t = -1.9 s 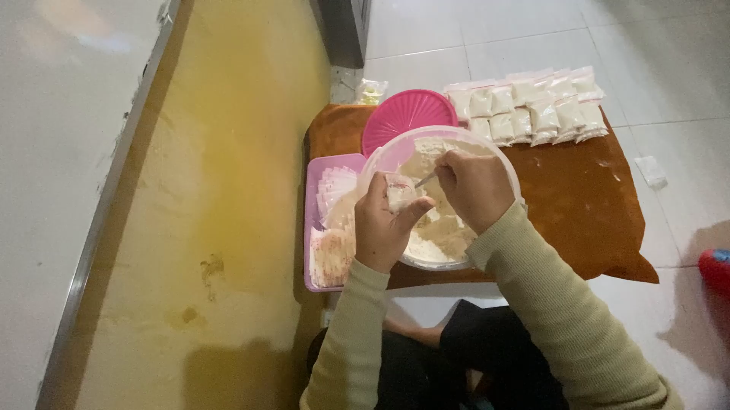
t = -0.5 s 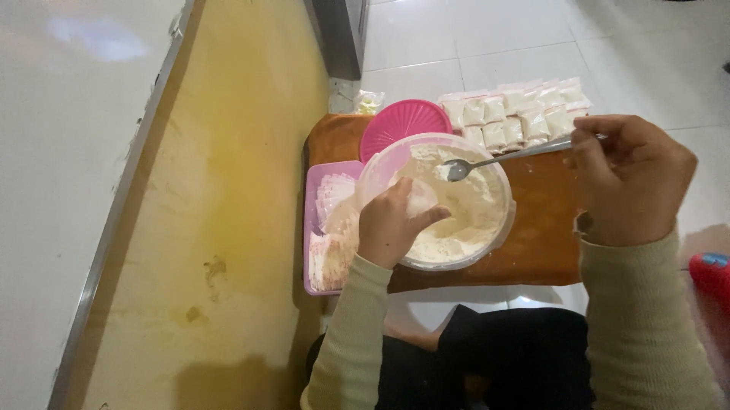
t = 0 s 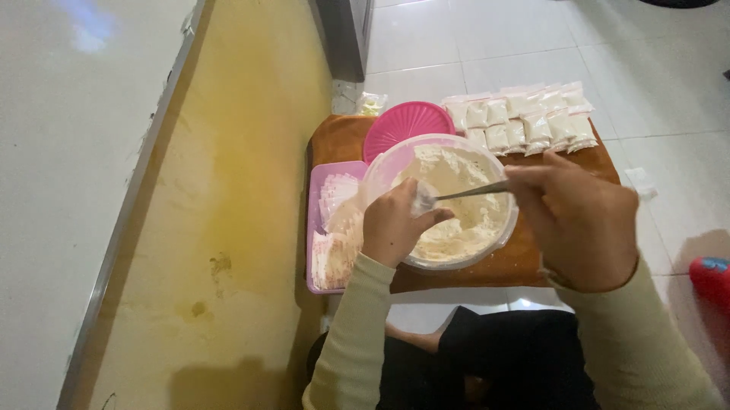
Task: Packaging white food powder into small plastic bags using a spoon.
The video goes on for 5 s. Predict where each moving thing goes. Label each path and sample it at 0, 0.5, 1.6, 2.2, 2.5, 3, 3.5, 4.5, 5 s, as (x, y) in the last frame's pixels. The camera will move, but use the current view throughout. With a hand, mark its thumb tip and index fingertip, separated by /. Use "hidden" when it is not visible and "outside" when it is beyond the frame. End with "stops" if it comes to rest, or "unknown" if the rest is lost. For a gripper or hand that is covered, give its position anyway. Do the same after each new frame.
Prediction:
long metal spoon: (473, 191) (473, 196) (426, 186) (423, 185) (420, 187) (418, 186) (424, 182) (520, 154) (477, 178)
small clear plastic bag of powder: (422, 200) (418, 199) (399, 193) (399, 193) (399, 194) (399, 193) (399, 194) (421, 197) (422, 202)
left hand: (455, 214)/(419, 205) (449, 209)/(412, 184) (436, 195)/(401, 194) (436, 197)/(402, 196) (438, 197)/(405, 197) (438, 200)/(404, 197) (435, 199)/(402, 198) (451, 210)/(413, 199) (455, 214)/(417, 203)
right hand: (507, 177)/(517, 173) (535, 208)/(538, 228) (439, 178)/(437, 176) (435, 176)/(431, 175) (432, 179)/(427, 178) (428, 183)/(422, 180) (440, 173)/(442, 170) (581, 127)/(582, 123) (530, 152)/(531, 141)

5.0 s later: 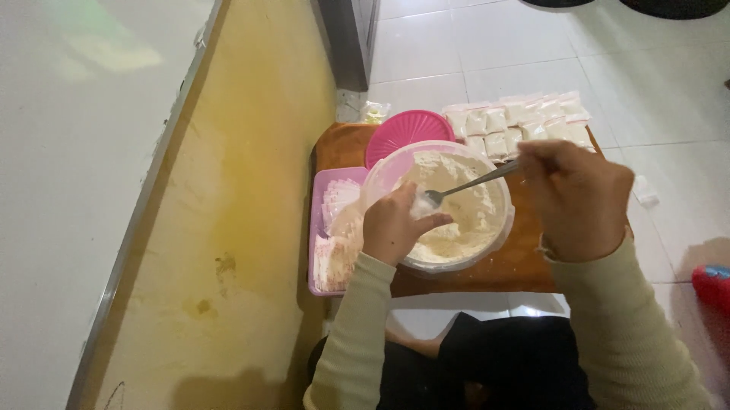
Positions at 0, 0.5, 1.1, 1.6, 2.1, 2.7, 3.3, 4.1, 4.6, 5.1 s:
long metal spoon: (474, 182) (444, 203) (471, 187) (421, 197) hidden hidden (444, 178) (476, 183) (448, 202) (459, 190)
small clear plastic bag of powder: (421, 206) (413, 206) (408, 199) (397, 197) (406, 198) (406, 199) (404, 194) (420, 203) (414, 203) (404, 201)
left hand: (454, 218)/(416, 207) (450, 221)/(413, 190) (425, 194)/(415, 178) (436, 203)/(398, 188) (432, 196)/(406, 192) (442, 205)/(403, 192) (434, 197)/(404, 188) (450, 216)/(416, 195) (448, 212)/(411, 202) (431, 206)/(407, 211)
right hand: (525, 157)/(526, 146) (468, 202)/(470, 200) (507, 169)/(510, 165) (425, 201)/(433, 191) (431, 188)/(428, 188) (428, 192)/(426, 188) (468, 162)/(465, 158) (523, 164)/(525, 156) (491, 216)/(486, 216) (484, 183)/(480, 172)

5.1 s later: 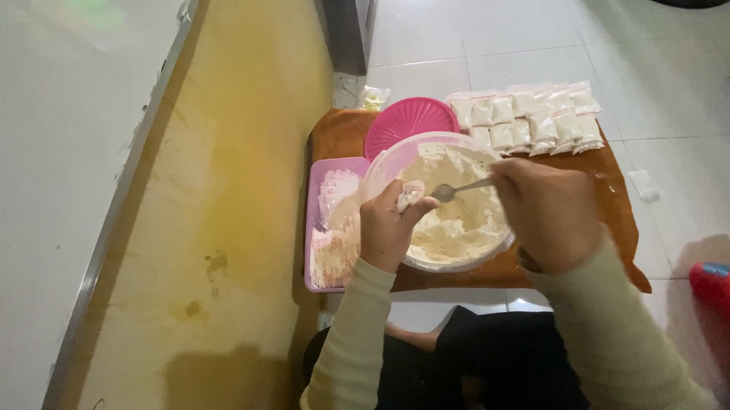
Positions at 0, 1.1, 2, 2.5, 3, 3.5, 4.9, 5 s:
long metal spoon: (471, 186) (425, 186) (429, 180) (454, 169) (527, 161) (472, 190) (420, 192) (418, 192)
small clear plastic bag of powder: (411, 196) (406, 195) (408, 194) (412, 191) (425, 199) (422, 201) (398, 194) (398, 195)
left hand: (440, 203)/(413, 206) (445, 206)/(409, 201) (445, 204)/(408, 199) (449, 203)/(410, 192) (460, 212)/(417, 207) (461, 219)/(420, 200) (441, 201)/(405, 192) (441, 198)/(405, 192)
right hand: (499, 179)/(495, 167) (433, 177)/(437, 177) (443, 169)/(447, 171) (483, 155)/(480, 151) (593, 142)/(591, 133) (515, 179)/(517, 164) (432, 185)/(434, 185) (427, 192)/(428, 192)

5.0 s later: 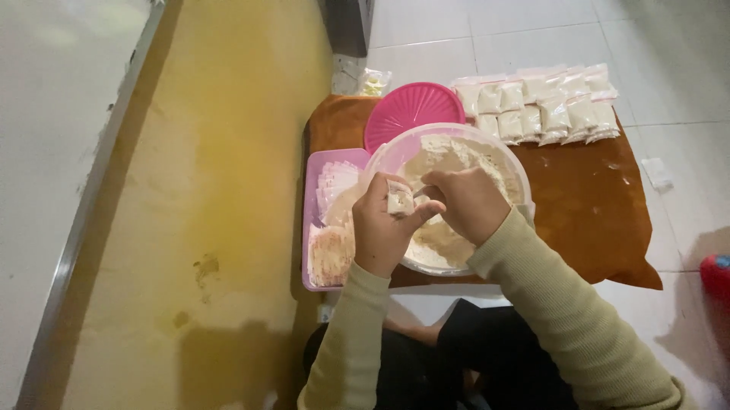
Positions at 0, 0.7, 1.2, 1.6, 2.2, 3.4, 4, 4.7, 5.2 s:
long metal spoon: (421, 191) (420, 192) (425, 184) (426, 185) (423, 192) (505, 171) (501, 188) (481, 215) (458, 193)
small clear plastic bag of powder: (399, 198) (400, 200) (397, 199) (397, 199) (398, 197) (414, 195) (422, 203) (414, 203) (405, 198)
left hand: (445, 202)/(407, 194) (446, 205)/(407, 197) (442, 203)/(404, 195) (442, 202)/(406, 196) (442, 203)/(406, 197) (450, 204)/(408, 205) (460, 220)/(417, 211) (454, 214)/(416, 196) (444, 203)/(405, 196)
right hand: (430, 192)/(431, 192) (432, 189)/(430, 186) (444, 177)/(440, 178) (444, 173)/(443, 174) (438, 186)/(431, 185) (558, 160)/(556, 147) (565, 169)/(563, 154) (541, 235)/(546, 235) (473, 184)/(466, 171)

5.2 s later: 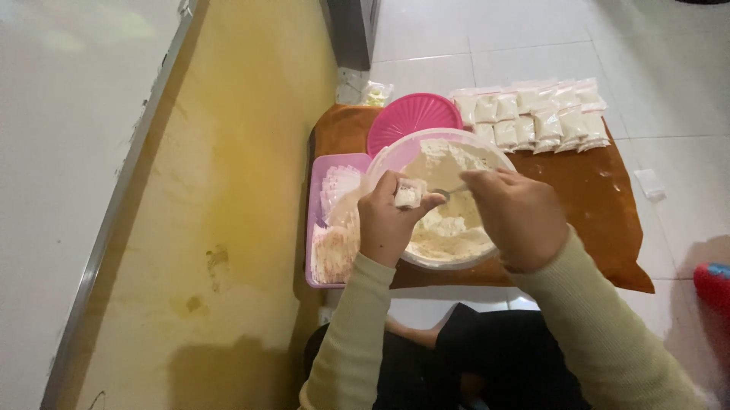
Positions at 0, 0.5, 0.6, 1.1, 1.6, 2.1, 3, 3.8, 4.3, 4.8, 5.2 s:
long metal spoon: (459, 189) (423, 191) (421, 191) (426, 188) (426, 187) (429, 184) (428, 187) (430, 184) (499, 165) (507, 181) (462, 207)
small clear plastic bag of powder: (408, 194) (402, 193) (402, 193) (404, 194) (404, 194) (405, 194) (404, 195) (404, 194) (419, 194) (428, 199) (423, 200)
left hand: (446, 198)/(409, 192) (441, 193)/(406, 188) (440, 194)/(407, 190) (441, 197)/(409, 191) (442, 197)/(409, 191) (444, 197)/(410, 191) (443, 198)/(408, 190) (443, 195)/(408, 189) (453, 205)/(420, 192) (458, 212)/(421, 200) (460, 213)/(423, 194)
right hand: (473, 180)/(466, 168) (428, 193)/(428, 189) (431, 191)/(427, 189) (441, 181)/(436, 178) (439, 179)/(440, 178) (448, 172)/(448, 171) (446, 181)/(445, 179) (450, 177)/(452, 169) (554, 155)/(554, 143) (569, 163)/(573, 154) (496, 216)/(498, 214)

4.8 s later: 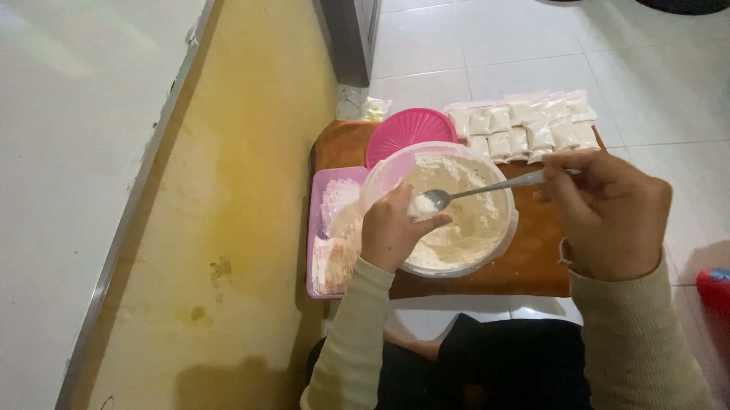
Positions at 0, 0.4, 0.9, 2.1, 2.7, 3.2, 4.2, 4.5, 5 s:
long metal spoon: (493, 187) (450, 212) (478, 183) hidden hidden hidden (435, 208) (435, 208) hidden
left hand: (450, 218)/(415, 208) (452, 219)/(416, 202) (445, 208)/(408, 196) (432, 211)/(406, 153) (425, 196)/(420, 196) (420, 193)/(421, 200) stops
right hand: (550, 169)/(554, 161) (482, 220)/(483, 218) (515, 197)/(510, 189) (429, 211)/(433, 201) (450, 191)/(455, 191) (448, 205)/(446, 203) (449, 204)/(447, 205) (450, 200)/(448, 198) (451, 197)/(449, 199)

